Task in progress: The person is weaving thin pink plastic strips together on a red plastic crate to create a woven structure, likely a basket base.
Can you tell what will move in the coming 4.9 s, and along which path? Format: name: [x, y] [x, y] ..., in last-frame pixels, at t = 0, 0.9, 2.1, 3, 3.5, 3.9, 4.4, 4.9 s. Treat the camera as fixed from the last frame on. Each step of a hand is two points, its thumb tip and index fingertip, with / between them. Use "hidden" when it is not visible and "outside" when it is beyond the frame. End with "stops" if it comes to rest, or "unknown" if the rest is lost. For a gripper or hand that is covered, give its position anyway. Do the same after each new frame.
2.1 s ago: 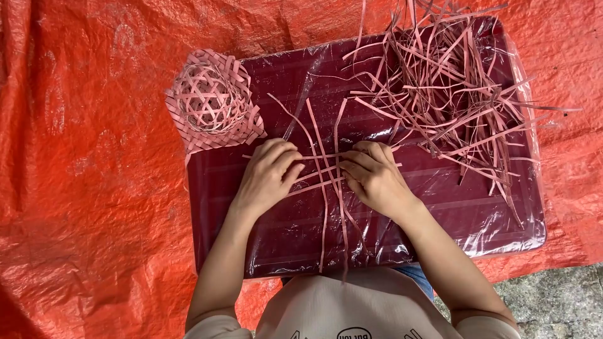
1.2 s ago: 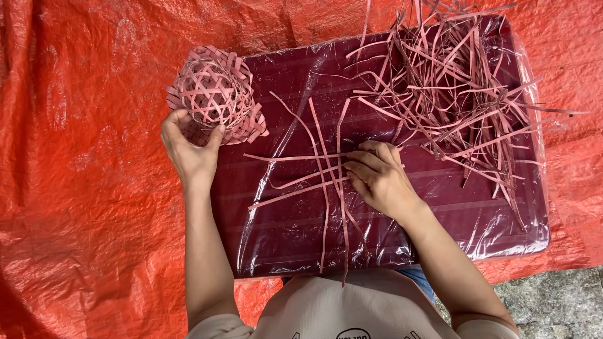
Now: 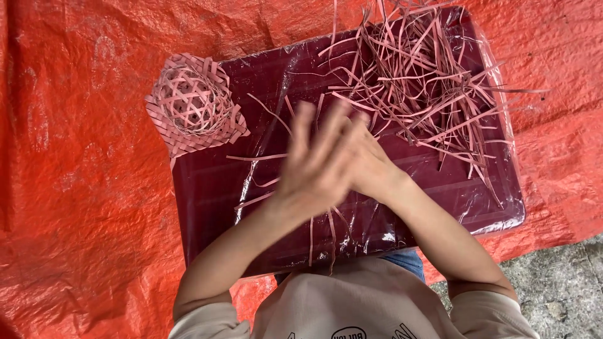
left hand: [350, 156]/[364, 131] [299, 183]/[294, 169] [308, 184]/[301, 170] [309, 183]/[306, 168] stops
right hand: [324, 156]/[325, 150] [324, 171]/[324, 164] [320, 188]/[320, 178] [327, 192]/[321, 181] [326, 192]/[323, 184] [326, 192]/[323, 184] [324, 196]/[322, 184] [322, 198]/[321, 185]

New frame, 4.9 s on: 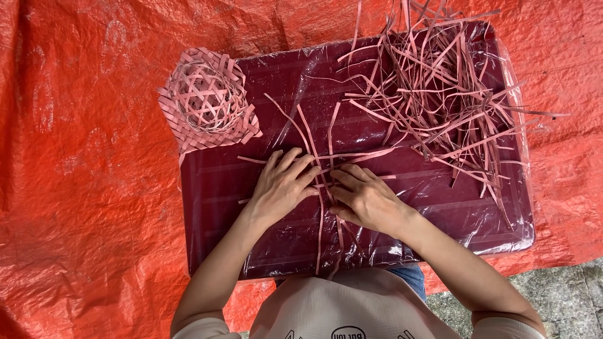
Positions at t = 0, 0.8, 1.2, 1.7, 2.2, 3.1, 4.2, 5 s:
right hand: [331, 209]/[330, 195] [336, 216]/[332, 206] [341, 217]/[336, 209] [344, 213]/[338, 210] stops

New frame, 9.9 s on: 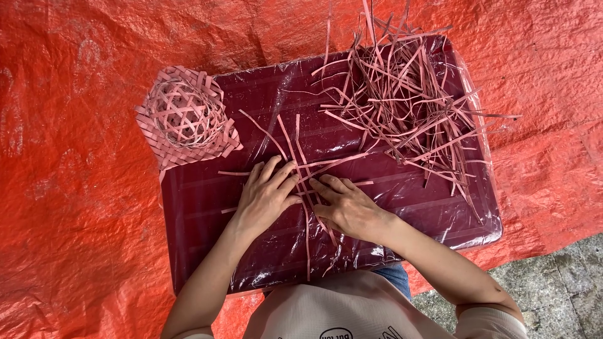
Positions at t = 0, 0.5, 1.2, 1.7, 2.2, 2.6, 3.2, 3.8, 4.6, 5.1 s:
left hand: [301, 201]/[295, 181] [302, 201]/[296, 181] [302, 201]/[295, 181] [302, 201]/[296, 181] [302, 201]/[296, 181] [302, 200]/[296, 180] [300, 200]/[295, 180] [301, 201]/[296, 180] [294, 196]/[288, 178] [292, 188]/[286, 170]
right hand: [323, 215]/[322, 215] [323, 215]/[321, 215] [322, 216]/[321, 214] [323, 216]/[321, 213] [324, 218]/[322, 212] [325, 218]/[321, 211] [323, 220]/[316, 205] [323, 219]/[315, 202] [323, 195]/[314, 189] [318, 182]/[311, 178]

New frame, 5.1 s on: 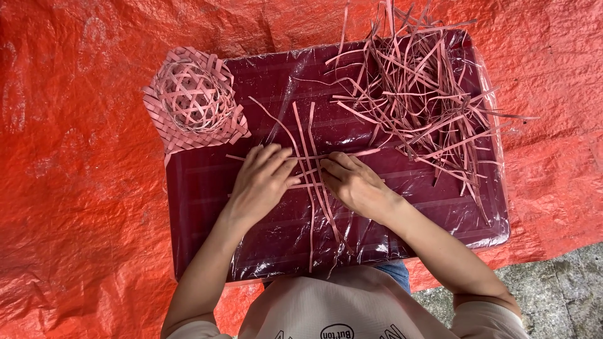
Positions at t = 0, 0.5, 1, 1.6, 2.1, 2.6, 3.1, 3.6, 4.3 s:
lattice of interlaced pink strips: [311, 171] [312, 191] [313, 176] [310, 174] [312, 173] stops
left hand: [300, 179]/[294, 161] [403, 127]/[398, 158] [276, 163]/[276, 157] [281, 172]/[279, 164] [288, 181]/[282, 170] [290, 181]/[285, 172] [289, 178]/[282, 179] [291, 179]/[290, 174] [298, 186]/[295, 176]
right hand: [327, 175]/[320, 170] [278, 158]/[291, 167] [332, 158]/[332, 154] [323, 154]/[322, 117] [326, 170]/[328, 170] [328, 171]/[328, 170] [328, 167]/[327, 165] [325, 164]/[322, 160] [315, 181]/[316, 167]

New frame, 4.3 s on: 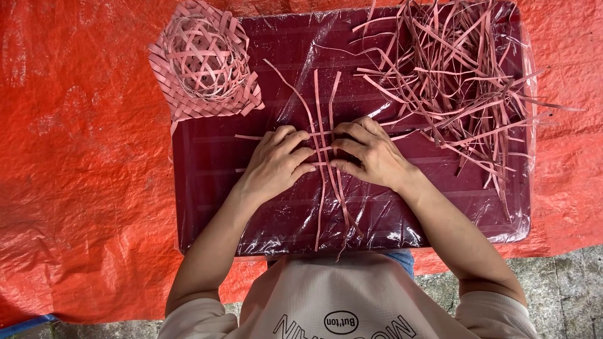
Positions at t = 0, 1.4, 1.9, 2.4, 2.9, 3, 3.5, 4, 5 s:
left hand: [311, 166]/[308, 154] [325, 173]/[317, 149] [314, 157]/[312, 148] [313, 158]/[312, 149] [313, 158]/[313, 148] [314, 158]/[313, 148] [314, 158]/[313, 149] [313, 159]/[312, 149] [319, 163]/[314, 149]
right hand: [330, 162]/[332, 147] [332, 161]/[334, 144] [331, 162]/[333, 144] [333, 162]/[334, 144] [343, 159]/[335, 145] [344, 159]/[335, 145] [346, 159]/[334, 145] [346, 157]/[335, 145] [327, 168]/[328, 148]

